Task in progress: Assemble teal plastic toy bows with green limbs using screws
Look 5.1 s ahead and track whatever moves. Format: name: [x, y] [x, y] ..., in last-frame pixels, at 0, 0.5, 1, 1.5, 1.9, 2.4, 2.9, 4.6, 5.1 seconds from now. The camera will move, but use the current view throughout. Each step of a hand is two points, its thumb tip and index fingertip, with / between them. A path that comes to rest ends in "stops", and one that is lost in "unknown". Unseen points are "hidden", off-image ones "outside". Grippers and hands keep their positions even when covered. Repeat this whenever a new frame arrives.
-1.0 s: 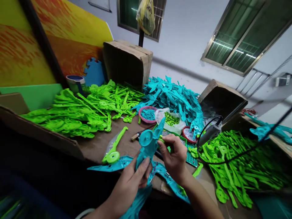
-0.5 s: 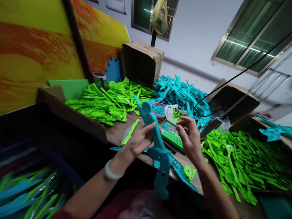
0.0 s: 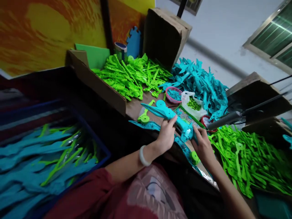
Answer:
teal plastic bow shell: [185, 129] [172, 135] [171, 134] [172, 137] [171, 137] [170, 136] [176, 138] [177, 141] [177, 141]
gray electric screwdriver: [224, 120] [224, 120] [224, 120] [224, 120] [224, 120] [224, 120] [224, 120] [209, 107] [201, 118]
left hand: [175, 116]/[174, 117] [138, 136]/[133, 130] [135, 124]/[135, 115] [148, 132]/[151, 120] [160, 140]/[165, 131] [161, 141]/[165, 130] [176, 153]/[185, 143] [175, 146]/[178, 147] [174, 147]/[177, 149]
right hand: [192, 137]/[192, 125] [179, 139]/[176, 127] [179, 139]/[175, 127] [187, 149]/[186, 137] [199, 163]/[199, 160] [186, 171]/[190, 167] [206, 180]/[209, 178] [200, 110]/[204, 109] [185, 122]/[188, 118]

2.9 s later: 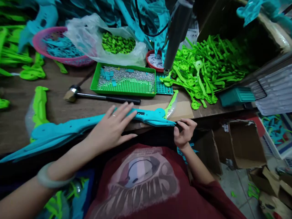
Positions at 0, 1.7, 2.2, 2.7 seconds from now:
teal plastic bow shell: [120, 117] [131, 114] stops
gray electric screwdriver: [178, 32] [138, 32] [100, 63] [122, 32]
left hand: [136, 130]/[138, 112] [128, 126]/[135, 121] [127, 128]/[135, 124] [128, 127]/[135, 121]
right hand: [176, 129]/[178, 124] [118, 45]/[123, 40] [100, 93]/[101, 80] [103, 59]/[108, 59]

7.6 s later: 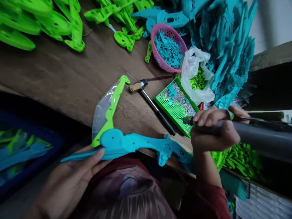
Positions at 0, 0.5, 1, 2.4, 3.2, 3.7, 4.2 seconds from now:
teal plastic bow shell: [164, 149] [166, 149] [166, 149] [166, 149] [166, 149] [166, 149] [144, 140]
gray electric screwdriver: [244, 134] [289, 126] [284, 131] [271, 128] [277, 144] [271, 160] [204, 178]
left hand: [104, 146]/[116, 140] [180, 126]/[181, 117] [219, 108]/[227, 112] [219, 115]/[210, 118] [192, 115]/[189, 115] [80, 126]/[55, 128] [92, 153]/[97, 149]
right hand: [225, 122]/[234, 112] [285, 113]/[275, 105] [285, 120]/[278, 115] [269, 115]/[259, 114] [265, 132]/[263, 130] [238, 145]/[246, 140] [146, 159]/[156, 145]

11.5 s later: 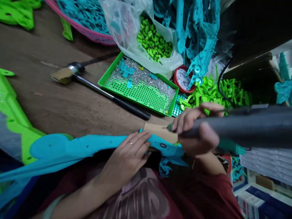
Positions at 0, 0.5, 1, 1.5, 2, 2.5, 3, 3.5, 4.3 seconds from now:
teal plastic bow shell: [135, 142] [133, 142] [139, 148] [139, 148] [139, 148] [139, 148] [143, 150] [141, 144] [142, 145]
gray electric screwdriver: [240, 127] [201, 159] [270, 163] [251, 152] [228, 87] [233, 100] [226, 91] [220, 89] [203, 82]
left hand: [148, 149]/[151, 144] [148, 149]/[152, 144] [132, 90]/[139, 88] [126, 83]/[129, 81] [158, 101]/[156, 100] [168, 92]/[168, 93] [164, 145]/[165, 150] [162, 157]/[164, 152] [157, 161]/[164, 150]
right hand: [199, 120]/[206, 107] [162, 152]/[172, 141] [230, 157]/[238, 141] [224, 145]/[227, 134] [209, 83]/[208, 80] [208, 95]/[211, 89] [202, 91]/[200, 85] [199, 89]/[195, 84] [185, 82]/[185, 78]

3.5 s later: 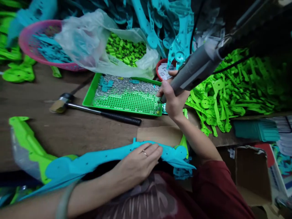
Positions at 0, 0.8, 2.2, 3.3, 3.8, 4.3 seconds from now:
teal plastic bow shell: [135, 150] [131, 152] [117, 153] [103, 152] [103, 155] [94, 162]
gray electric screwdriver: [194, 69] [174, 68] [190, 175] [202, 100] [185, 165] [187, 149]
left hand: [157, 160]/[162, 154] [152, 165]/[160, 153] [150, 160]/[157, 152] [154, 156]/[161, 151] [152, 157]/[159, 160] [154, 174]/[159, 169]
right hand: [163, 79]/[167, 74] [152, 76]/[158, 71] [144, 166]/[150, 147] [174, 103]/[178, 88] [154, 164]/[160, 141] [150, 160]/[153, 138]

